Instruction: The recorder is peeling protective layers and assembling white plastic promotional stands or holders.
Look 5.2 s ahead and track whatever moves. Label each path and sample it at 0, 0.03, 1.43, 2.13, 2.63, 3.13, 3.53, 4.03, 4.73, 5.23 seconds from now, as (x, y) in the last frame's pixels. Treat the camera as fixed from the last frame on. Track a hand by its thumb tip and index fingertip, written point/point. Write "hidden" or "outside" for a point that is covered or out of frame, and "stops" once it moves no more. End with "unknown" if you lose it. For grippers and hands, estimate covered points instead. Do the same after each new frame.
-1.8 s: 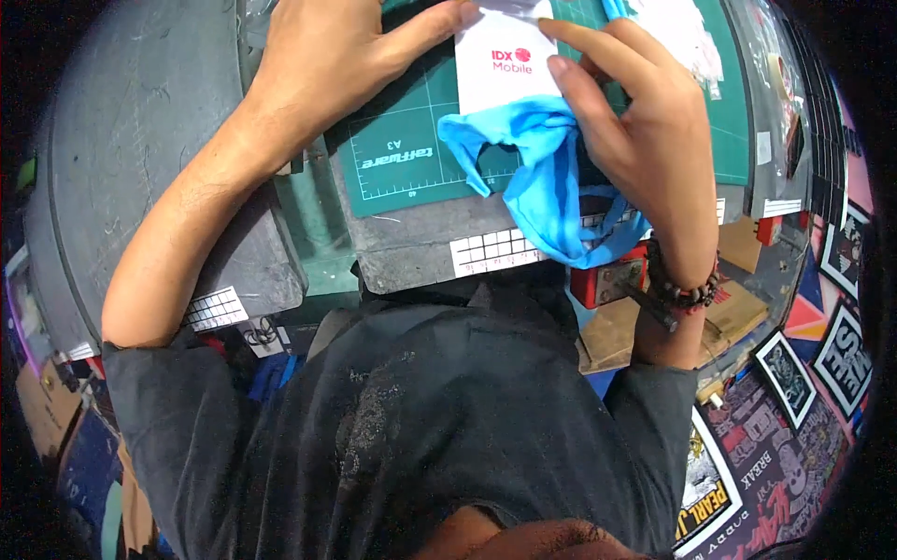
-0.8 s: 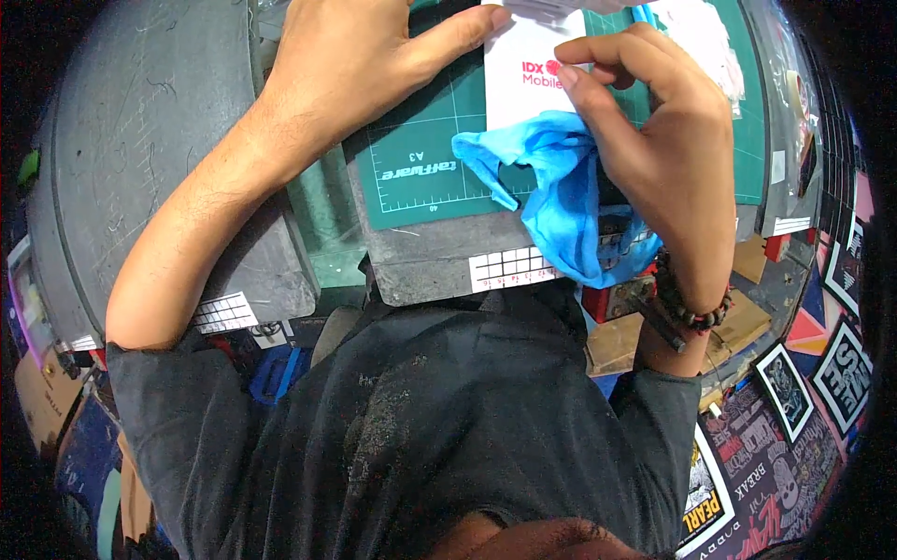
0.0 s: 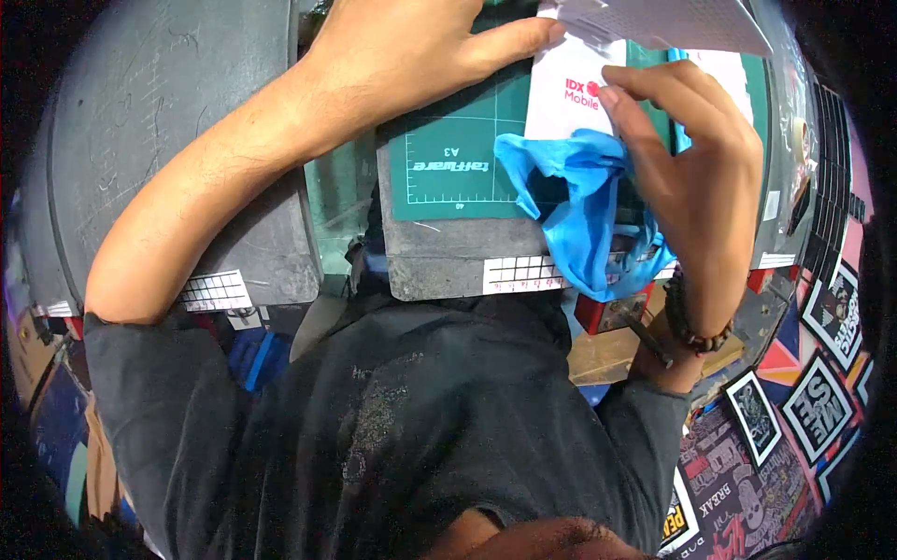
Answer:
white plastic phone stand: (589, 53) (588, 52) (592, 55) (586, 66) (584, 69) stops
left hand: (542, 27)/outside (541, 26)/outside (538, 29)/outside (531, 31)/(514, 3) (545, 91)/(560, 52) (542, 87)/(559, 62) (546, 90)/(556, 65) (545, 87)/(553, 58) (545, 96)/(558, 63) (543, 97)/(558, 61)
right hand: (617, 100)/(621, 76) (617, 98)/(622, 74) (621, 110)/(619, 93) (613, 130)/(614, 104) (611, 128)/(609, 101) (615, 131)/(613, 107) (616, 118)/(620, 90) (603, 133)/(605, 96) (612, 143)/(606, 99) (618, 142)/(604, 99)

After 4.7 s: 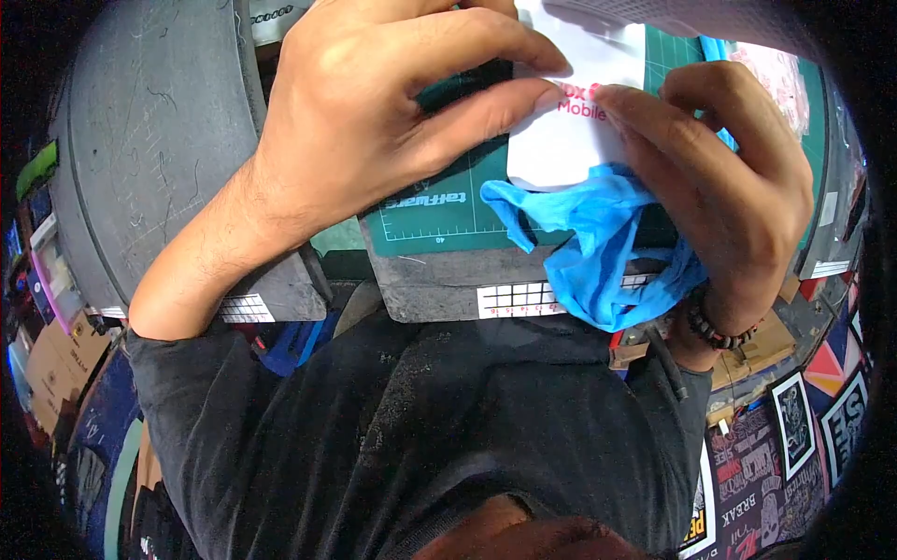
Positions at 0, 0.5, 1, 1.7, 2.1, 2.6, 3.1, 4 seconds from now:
white plastic phone stand: (587, 63) (586, 61) (588, 62) (582, 73) (591, 71) (597, 53) (602, 40) (608, 13)
blue cloth with long strip: (596, 235) (596, 235) (596, 235) (596, 235) (596, 235) (596, 235) (596, 209) (583, 159)
left hand: (538, 96)/(546, 53) (536, 97)/(546, 51) (538, 99)/(548, 54) (538, 81)/(549, 41) (534, 82)/(547, 37) (542, 62)/(532, 30) (523, 34)/outside (541, 42)/outside
right hand: (634, 144)/(617, 93) (640, 142)/(613, 93) (639, 134)/(621, 94) (643, 75)/(632, 39) (645, 98)/(645, 71) (633, 90)/(635, 57) (587, 274)/(614, 239) (600, 180)/(597, 118)

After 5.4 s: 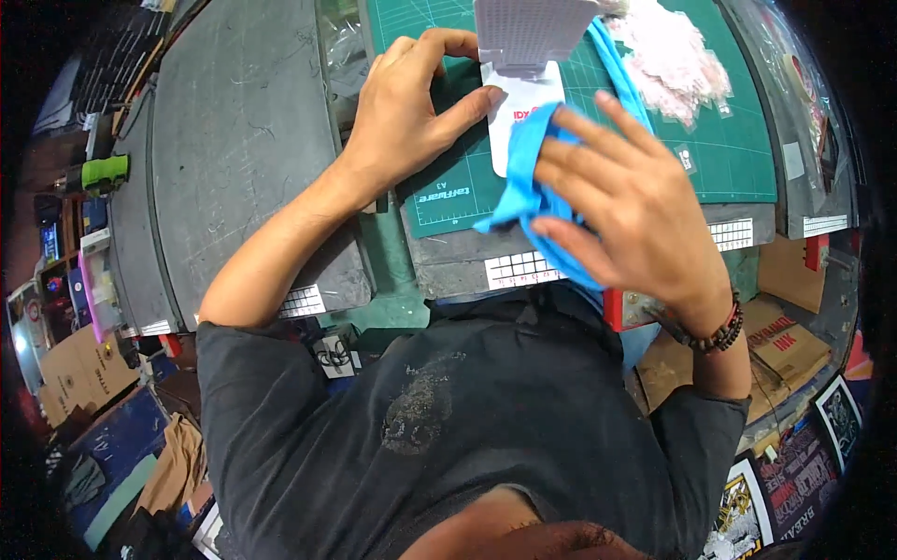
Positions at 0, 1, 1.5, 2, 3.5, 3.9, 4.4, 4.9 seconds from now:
white plastic phone stand: (524, 73) (518, 63) (518, 67) (524, 68) (524, 57) (526, 54) outside outside
blue cloth with long strip: (537, 189) (547, 161) (553, 162) (547, 172) (533, 154) (526, 161) (562, 188) (562, 188)
left hand: (496, 98)/(477, 48) (494, 86)/(487, 46) (494, 85)/(491, 43) (499, 96)/(491, 44) (503, 75)/(503, 49) (500, 76)/(504, 50) outside unknown
right hand: (553, 215)/(547, 164) (553, 168)/(544, 137) (564, 165)/(556, 139) (554, 171)/(550, 139) (521, 179)/(532, 128) (515, 188)/(520, 135) (637, 51)/(630, 31) outside

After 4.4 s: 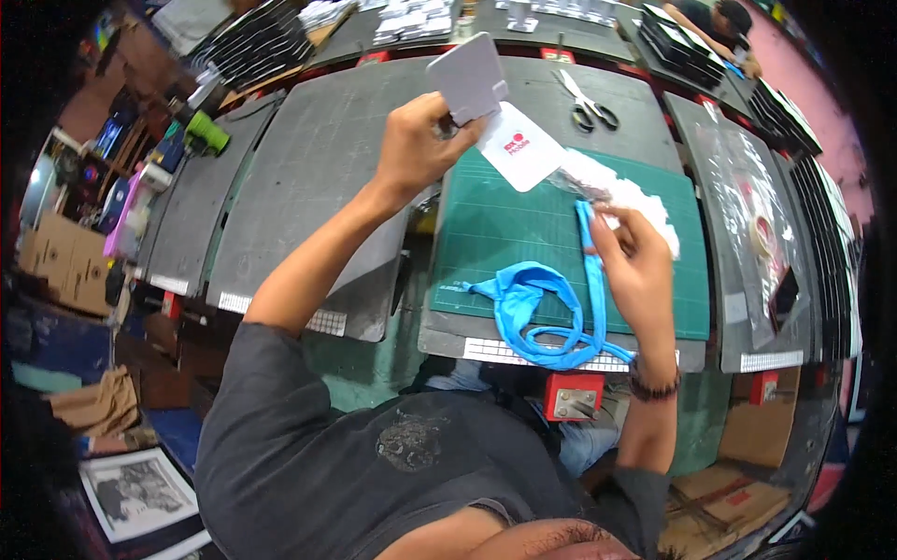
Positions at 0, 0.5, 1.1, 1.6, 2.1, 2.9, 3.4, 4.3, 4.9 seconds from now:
white plastic phone stand: (498, 115) (552, 164) (493, 30) (487, 20) (484, 13) (491, 15) stops
left hand: (478, 130)/(475, 110) (496, 169)/(527, 82) (472, 28)/(472, 14) (478, 12)/outside (476, 21)/outside (492, 187)/(490, 183) (489, 175)/(484, 176) (497, 168)/(494, 172) (498, 175)/(494, 179)
right hand: (591, 223)/(597, 210) (587, 156)/(561, 153) (600, 164)/(605, 151) (607, 179)/(614, 165) (611, 179)/(620, 162) (571, 175)/(574, 167) (562, 184)/(563, 175) (510, 233)/(504, 192) (518, 228)/(513, 196)

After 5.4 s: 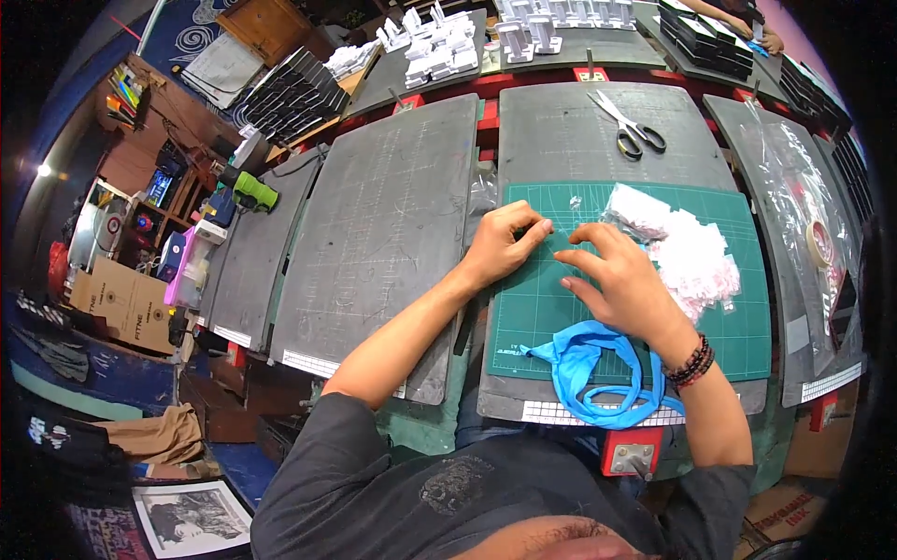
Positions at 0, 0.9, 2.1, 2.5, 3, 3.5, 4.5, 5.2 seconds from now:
right hand: (572, 283)/(567, 257) (572, 288)/(568, 266) (572, 293)/(567, 274) stops

